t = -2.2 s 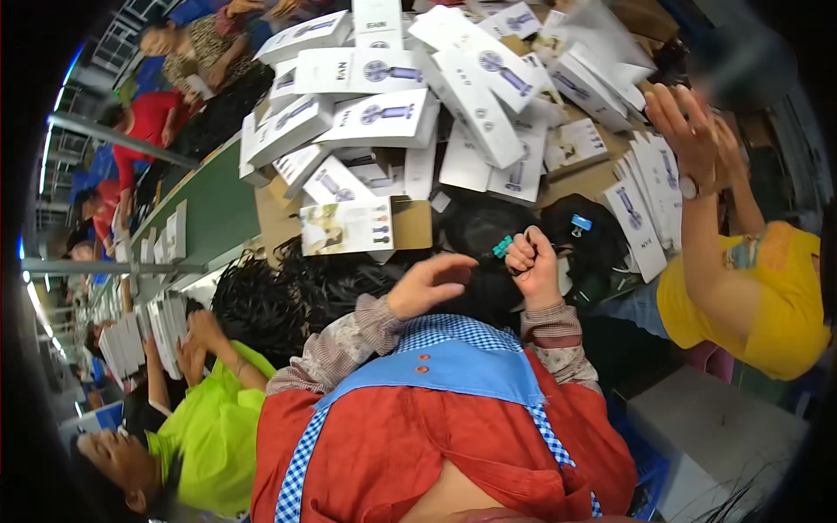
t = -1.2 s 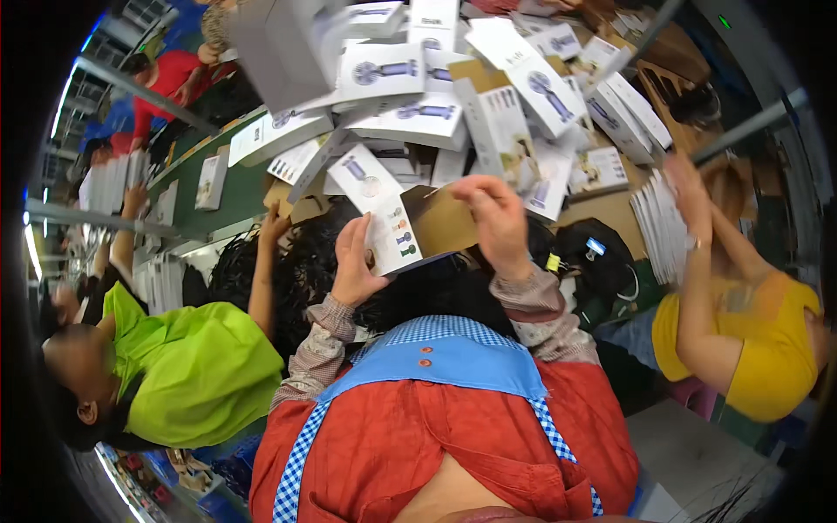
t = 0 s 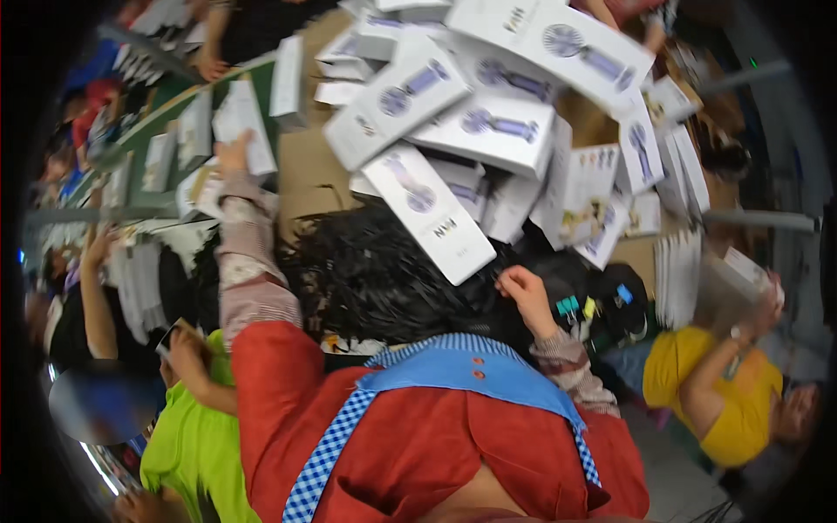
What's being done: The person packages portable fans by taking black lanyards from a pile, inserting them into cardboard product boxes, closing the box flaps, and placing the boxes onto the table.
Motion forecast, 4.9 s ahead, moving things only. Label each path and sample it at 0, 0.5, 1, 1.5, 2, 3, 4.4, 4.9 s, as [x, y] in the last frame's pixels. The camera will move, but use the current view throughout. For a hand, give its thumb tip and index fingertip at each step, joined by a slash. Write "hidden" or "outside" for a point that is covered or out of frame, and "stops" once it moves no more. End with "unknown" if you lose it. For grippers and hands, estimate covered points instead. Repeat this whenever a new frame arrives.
white fan box: [245, 128] [235, 113] [271, 98] [319, 157] stops
white fan box: [428, 212] [428, 212] [428, 212] [428, 212] [428, 212] [428, 212] [462, 252] [533, 364]
black lanyard: hidden hidden hidden hidden [483, 268] [555, 334] [552, 312] [597, 329]
left hand: [270, 120]/[248, 128] [264, 107]/[241, 121] [265, 111]/[236, 119] [302, 174]/[284, 161] [442, 230]/[432, 203] [571, 323]/[574, 324] [432, 226]/[437, 215] [494, 279]/[498, 263]
right hand: [508, 279]/[505, 283] [506, 292]/[505, 296] [504, 290]/[504, 287] [507, 286]/[508, 282] [488, 275]/[488, 270] [530, 342]/[537, 307] [568, 300]/[553, 313] [626, 316]/[588, 317]

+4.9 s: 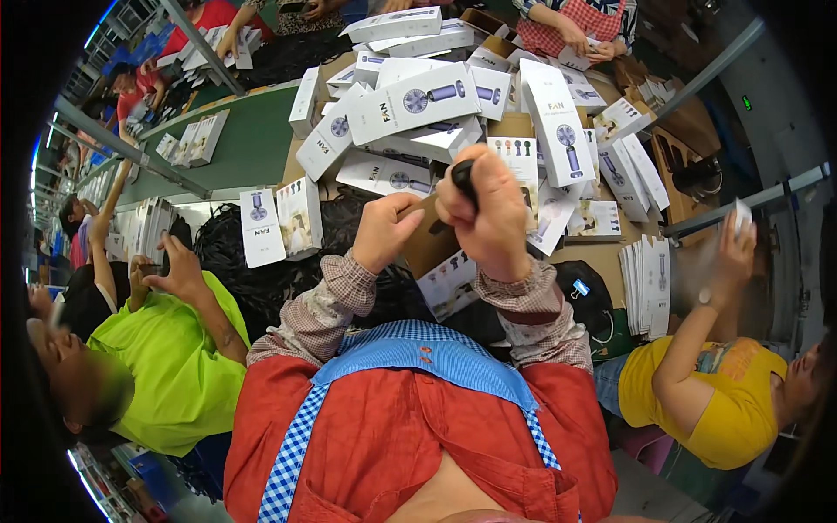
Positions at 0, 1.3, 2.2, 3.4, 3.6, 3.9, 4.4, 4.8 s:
white fan box: [441, 261] [261, 116] [207, 146] stops
black lanyard: hidden hidden hidden [523, 258] [447, 223] [421, 198] [499, 235] [477, 264]
left hand: [417, 214]/[421, 204] [282, 178]/[283, 168] [251, 172]/[247, 170] [460, 275]/[461, 286] [428, 219]/[437, 235] [397, 183]/[411, 197] [396, 197]/[396, 190] [336, 166]/[318, 124]
right hand: [481, 162]/[454, 174] [413, 229]/[414, 211] [417, 255]/[418, 252] [599, 234]/[596, 227] [519, 228]/[522, 201] [439, 236]/[433, 237] [510, 218]/[504, 232] [485, 240]/[480, 254]

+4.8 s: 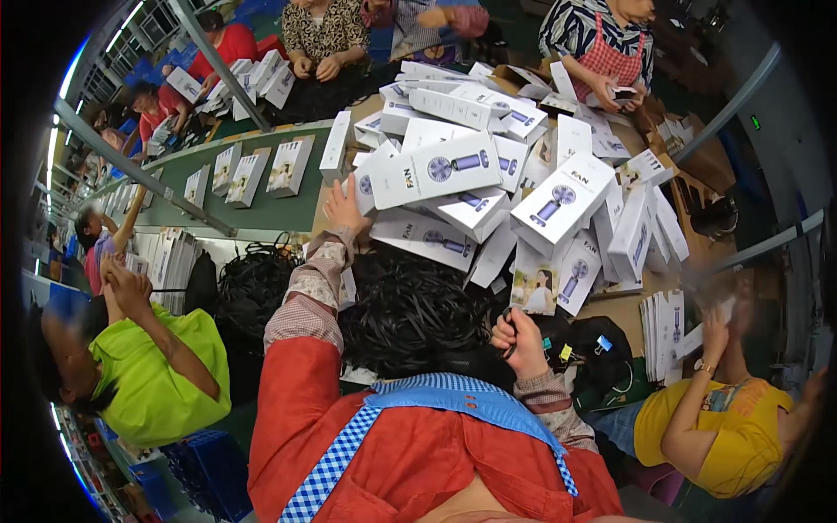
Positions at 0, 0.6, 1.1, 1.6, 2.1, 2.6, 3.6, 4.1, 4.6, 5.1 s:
white fan box: [368, 180] [321, 191] [436, 313] [477, 362] [422, 340] [370, 237] [292, 185] [265, 214] stops
black lanyard: [509, 329] [495, 328] [489, 347] hidden hidden hidden hidden hidden hidden hidden
left hand: [368, 218]/[350, 175] [333, 218]/[308, 197] [388, 291]/[427, 279] [433, 313]/[461, 316] [414, 288]/[441, 308] [410, 319]/[399, 286] [297, 221]/[282, 222] [417, 306]/[425, 298] [408, 300]/[409, 298] [419, 322]/[427, 317]
right hand: [517, 306]/[512, 320] [499, 306]/[491, 314] [508, 331]/[482, 335] [505, 318]/[497, 283] [485, 328]/[464, 284] [425, 297]/[429, 269] [448, 309]/[443, 301] [467, 342]/[464, 337] [478, 348]/[473, 342] [414, 337]/[408, 311]

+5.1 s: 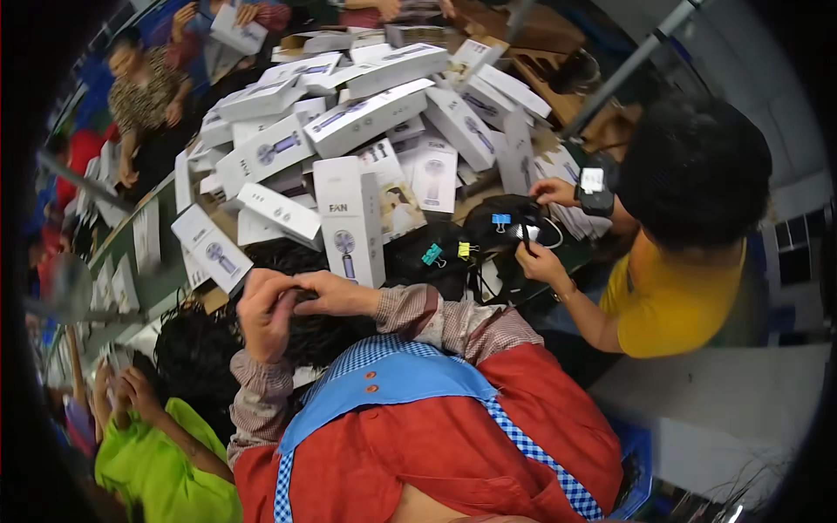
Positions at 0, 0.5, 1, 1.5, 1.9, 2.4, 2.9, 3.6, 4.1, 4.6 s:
white fan box: [348, 220] [348, 220] [345, 228] [349, 224] [322, 241] [291, 263] [295, 298] [275, 297] [211, 281] [115, 243]
black lanyard: [301, 295] [281, 257] [401, 226] [391, 265] [358, 275] [326, 285] [228, 241] hidden hidden hidden
left hand: [289, 294]/[291, 285] [203, 277]/[205, 269] [334, 281]/[321, 256] [361, 278]/[330, 247] [352, 283]/[321, 250] [319, 299]/[304, 274] [327, 330]/[315, 295] [323, 327]/[312, 291] [279, 315]/[271, 273] [176, 290]/[173, 277]
right hand: [304, 313]/[287, 292] [360, 238]/[348, 252] [416, 192]/[410, 214] [385, 253]/[384, 239] [360, 268]/[350, 262] [318, 252]/[311, 257] [220, 145]/[204, 165] [275, 213]/[270, 219] [302, 300]/[297, 255] [276, 276]/[272, 251]

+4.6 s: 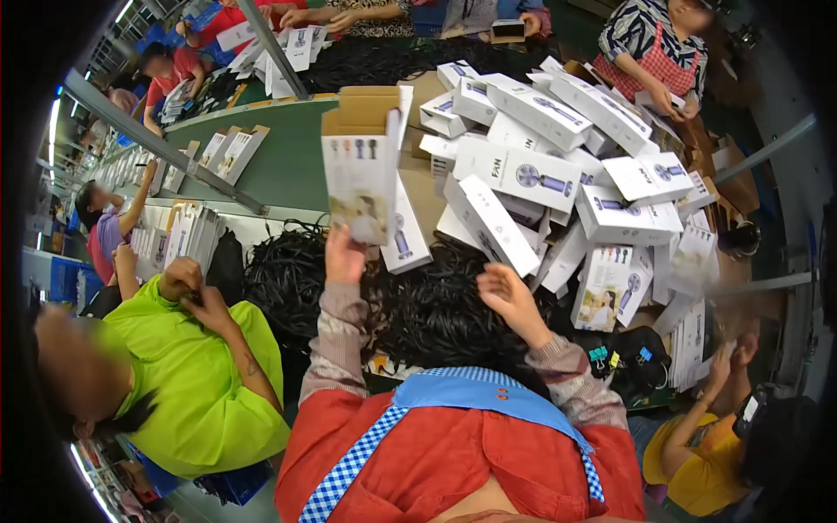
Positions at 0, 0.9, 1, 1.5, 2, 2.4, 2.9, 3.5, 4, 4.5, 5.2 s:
white fan box: [362, 163] [309, 208] [309, 208] [309, 208] [309, 208] [309, 208] [309, 208] [309, 208] hidden hidden hidden
white fan box: [603, 286] [603, 286] [603, 286] [603, 286] [603, 286] [603, 286] [597, 287] [526, 309] [464, 279] [332, 162] [283, 198]
black lanyard: hidden hidden hidden [613, 338] [527, 311] [569, 320] [612, 293] [605, 259] hidden hidden hidden
left hand: [349, 227]/[349, 209] [345, 203]/[335, 195] [381, 226]/[373, 213] [550, 358]/[560, 347] [533, 290]/[542, 298] [548, 327]/[552, 331] [567, 307]/[566, 293] [486, 343]/[488, 310] [442, 311]/[439, 278] [310, 197]/[312, 193] [386, 255]/[375, 241]
right hand: [486, 297]/[489, 269] [520, 306]/[519, 301] [519, 299]/[520, 294] [667, 328]/[666, 320] [509, 332]/[507, 312] [594, 310]/[584, 320] [612, 284]/[610, 276] [598, 253]/[585, 248] [579, 279]/[578, 263] [536, 326]/[533, 323] [529, 302]/[532, 299]

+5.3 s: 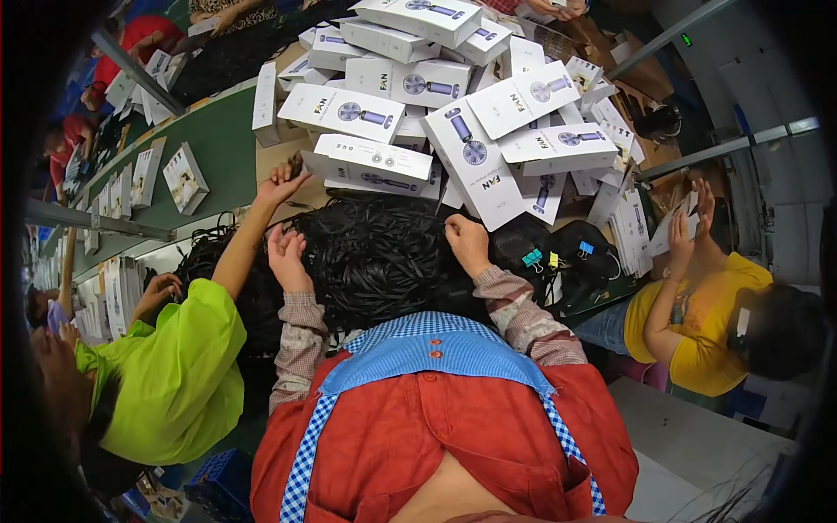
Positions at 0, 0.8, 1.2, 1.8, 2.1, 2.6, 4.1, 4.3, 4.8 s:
white fan box: [473, 163] [473, 163] [473, 163] [474, 162] [467, 197] [468, 231] [214, 160] [203, 162] [189, 172]
black lanyard: [446, 229] [498, 225] [444, 228] [487, 246] [486, 279] [563, 226] hidden hidden hidden
left hand: [293, 236]/[281, 224] [440, 232]/[450, 239] [429, 225]/[439, 224] [435, 248]/[439, 220] [415, 219]/[429, 179] [419, 263]/[416, 227] [203, 176]/[189, 173] [217, 181]/[204, 174] [359, 191]/[352, 162]
right hand: [448, 225]/[449, 223] [570, 213]/[567, 197] [459, 240]/[454, 245] [496, 223]/[497, 232] [483, 262]/[489, 269] [547, 215]/[524, 216] [456, 236]/[458, 234] [454, 233]/[457, 231] [482, 230]/[482, 227]

